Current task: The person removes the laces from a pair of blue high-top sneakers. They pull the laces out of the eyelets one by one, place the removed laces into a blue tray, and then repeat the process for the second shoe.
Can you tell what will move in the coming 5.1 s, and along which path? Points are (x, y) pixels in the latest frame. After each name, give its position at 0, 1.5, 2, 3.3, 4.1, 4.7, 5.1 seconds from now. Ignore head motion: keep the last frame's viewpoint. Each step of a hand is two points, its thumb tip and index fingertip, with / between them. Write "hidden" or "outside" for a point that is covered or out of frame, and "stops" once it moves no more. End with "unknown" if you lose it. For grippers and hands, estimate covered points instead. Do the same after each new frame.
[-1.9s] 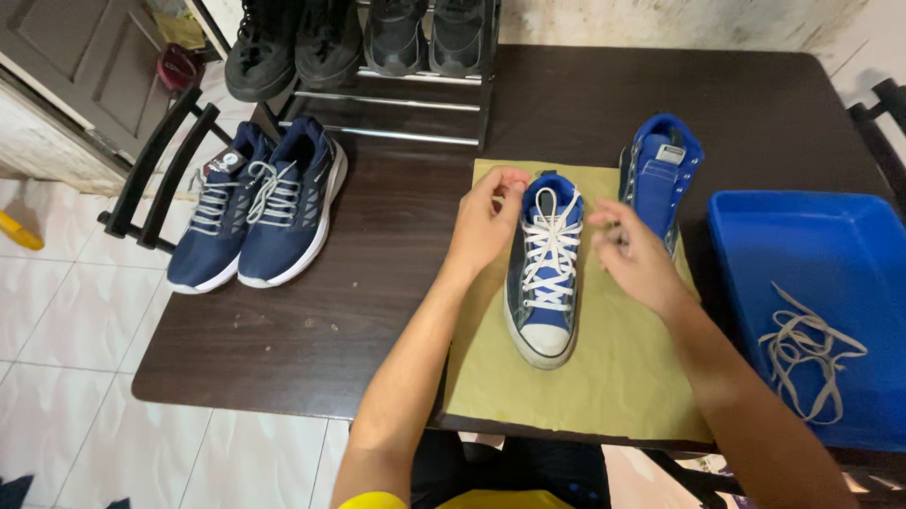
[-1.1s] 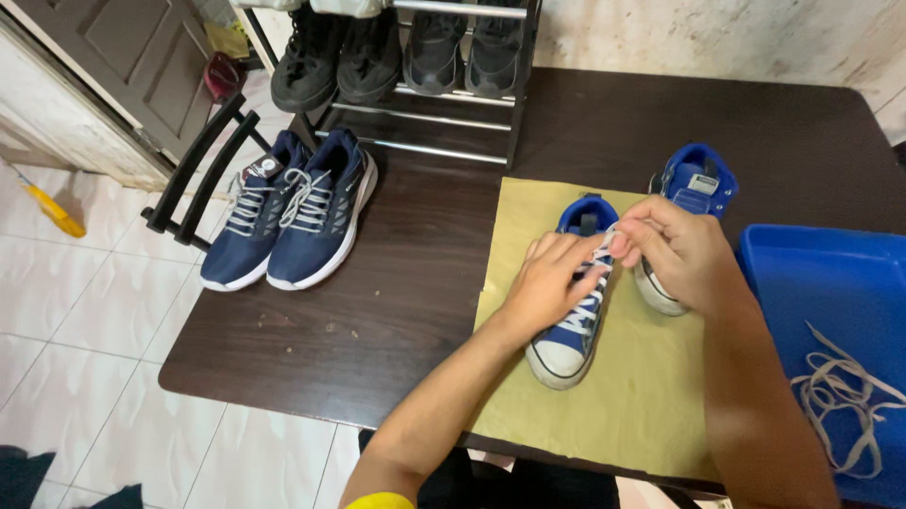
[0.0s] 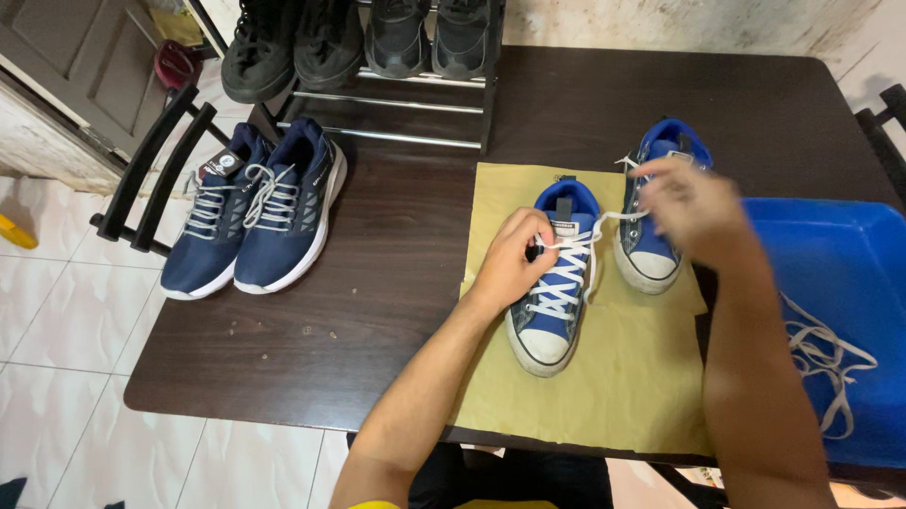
white shoelace: (569, 266) (565, 271) (555, 263) (547, 266) (552, 267) (546, 276) (546, 271)
left hand: (556, 249)/(547, 239) (550, 242)/(543, 233) (488, 204)/(491, 207) (498, 233)/(503, 208) (527, 248)/(526, 210) (520, 222)/(522, 214) (514, 218)/(521, 208)
right hand: (660, 192)/(647, 180) (594, 205)/(582, 198) (591, 210)/(572, 192) (572, 222)/(564, 198) (613, 255)/(615, 256) (541, 251)/(536, 234) (543, 248)/(545, 225)

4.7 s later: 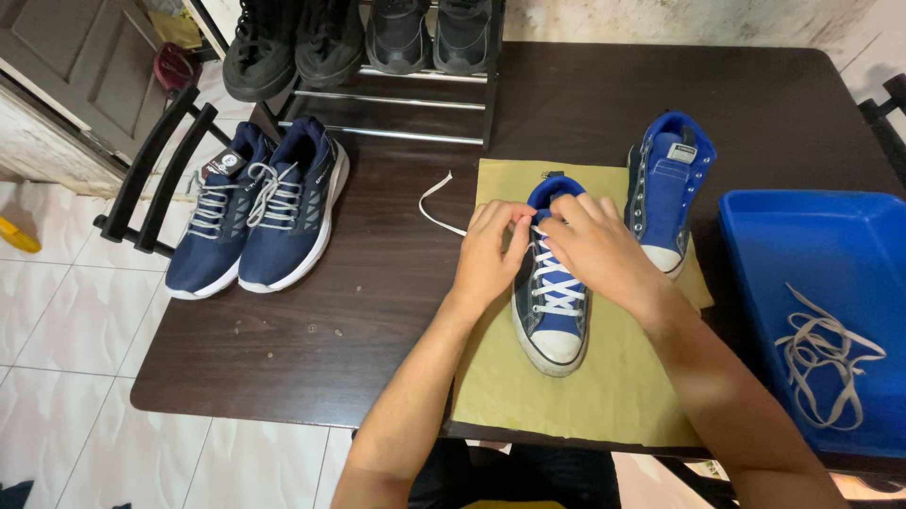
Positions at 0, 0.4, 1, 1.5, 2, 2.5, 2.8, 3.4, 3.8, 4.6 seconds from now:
white shoelace: (555, 274) (555, 269) (553, 269) (560, 265) (556, 273) (567, 267) (573, 264) (581, 260) (578, 279) (558, 273)
left hand: (528, 219)/(530, 212) (522, 215)/(529, 206) (514, 214)/(523, 207) (542, 239)/(543, 214) (539, 223)/(538, 214) (555, 243)/(545, 222) (560, 219)/(560, 208) (573, 261)/(571, 240) (574, 265)/(570, 248) (503, 242)/(500, 232)
right hand: (549, 248)/(544, 232) (551, 245)/(553, 222) (550, 242)/(547, 234) (596, 267)/(585, 265) (565, 252)/(575, 243) (643, 229)/(644, 230) (633, 222)/(627, 206) (725, 165)/(693, 192) (655, 229)/(657, 234) (589, 221)/(603, 242)

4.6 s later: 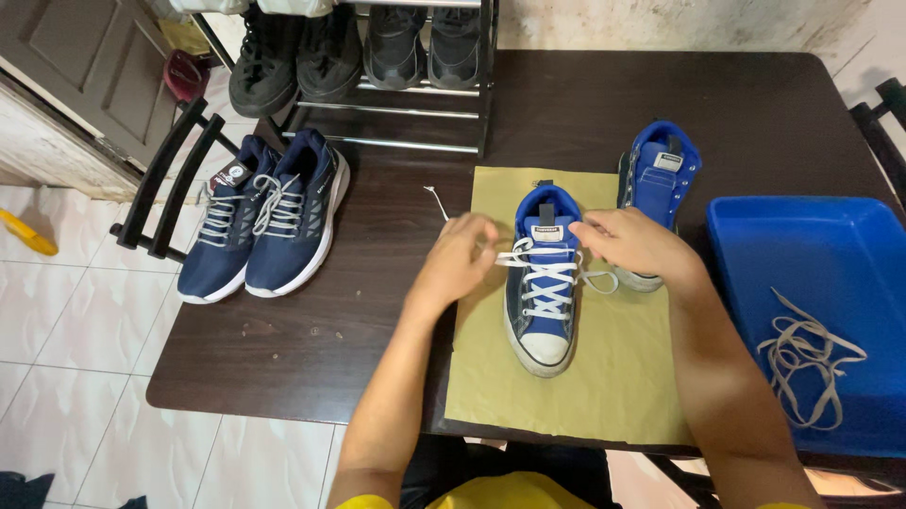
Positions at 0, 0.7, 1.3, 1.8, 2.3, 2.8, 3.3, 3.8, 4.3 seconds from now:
white shoelace: (545, 277) (546, 280) (557, 291) (544, 274) (537, 277) (527, 289) (550, 275) (552, 281) (556, 284)
left hand: (493, 247)/(491, 238) (521, 257)/(513, 250) (562, 258)/(559, 242) (482, 260)/(475, 256) (494, 245)/(469, 250) (516, 238)/(514, 249) (524, 242)/(508, 250) (539, 250)/(533, 243) (583, 237)/(577, 211)
right hand: (576, 227)/(590, 246) (587, 228)/(587, 253) (589, 231)/(592, 252) (589, 231)/(591, 253) (582, 225)/(598, 232) (525, 270)/(542, 248) (607, 242)/(606, 246) (615, 263)/(613, 256) (627, 233)/(614, 244)

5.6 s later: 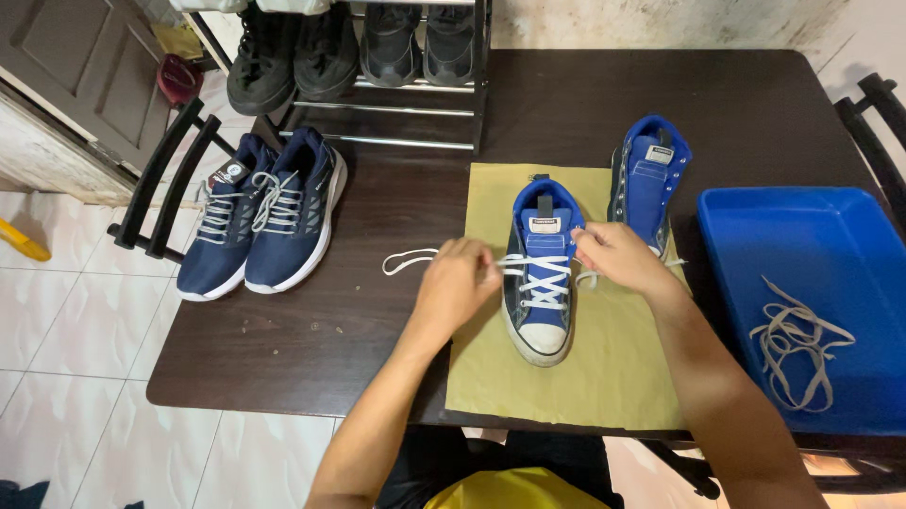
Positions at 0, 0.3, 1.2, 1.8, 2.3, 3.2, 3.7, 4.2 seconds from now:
white shoelace: (541, 276) (550, 279) (537, 275) (534, 274) (524, 277) (541, 275) (520, 289) (550, 274)
left hand: (493, 269)/(487, 262) (537, 267)/(534, 250) (497, 261)/(498, 244) (483, 263)/(473, 257) (485, 260)/(469, 267) (513, 243)/(504, 257) (512, 242)/(511, 250) (531, 264)/(519, 246)
right hand: (574, 233)/(585, 260) (572, 234)/(581, 259) (571, 234)/(578, 258) (572, 235)/(581, 260) (567, 234)/(585, 253) (613, 245)/(608, 242) (525, 269)/(522, 256) (674, 239)/(675, 235)

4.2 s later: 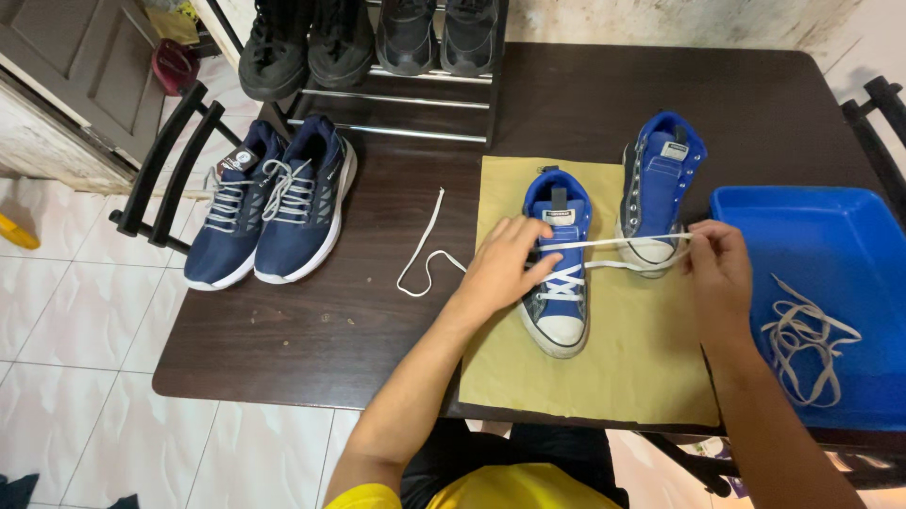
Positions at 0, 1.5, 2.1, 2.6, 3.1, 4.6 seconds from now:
white shoelace: (566, 269) (570, 287) (551, 276) (569, 281) (552, 277) (532, 277)
left hand: (552, 257)/(540, 239) (575, 272)/(563, 259) (496, 273)/(487, 272) (569, 270)/(559, 260) (501, 276)/(487, 262) (521, 267)/(505, 269)
right hand: (692, 235)/(693, 232) (592, 238)/(602, 246) (585, 238)/(591, 256) (587, 240)/(591, 257) (586, 238)/(586, 254) (582, 240)/(593, 250)

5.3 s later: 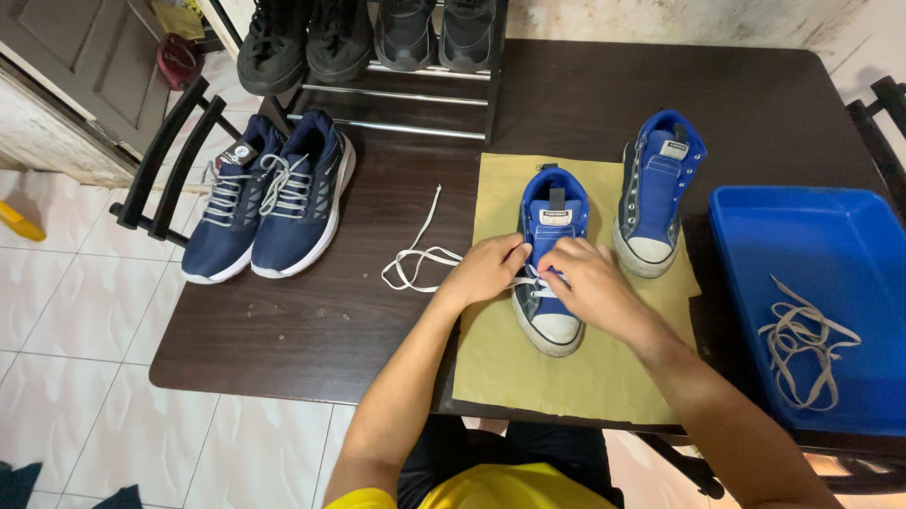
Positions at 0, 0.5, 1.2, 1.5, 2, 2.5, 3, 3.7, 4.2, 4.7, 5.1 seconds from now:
white shoelace: (532, 281) (550, 277) (550, 278) (552, 280) (544, 280) (544, 280) (545, 279) (572, 286) (547, 287) (570, 288) (531, 287)
left hand: (529, 246)/(519, 254) (530, 247)/(521, 256) (527, 245)/(519, 256) (527, 247)/(518, 256) (526, 246)/(516, 258) (475, 228)/(473, 220) (472, 241)/(465, 217) (568, 284)/(561, 277) (503, 301)/(497, 296) (564, 277)/(562, 266) (455, 298)/(450, 292)
right hand: (544, 277)/(543, 268) (618, 267)/(623, 258) (651, 261)/(656, 252) (613, 265)/(608, 247) (573, 256)/(572, 254) (602, 265)/(601, 247) (598, 250)/(595, 244) (577, 252)/(588, 270) (580, 249)/(581, 272) (619, 241)/(581, 216) (618, 239)/(586, 219)

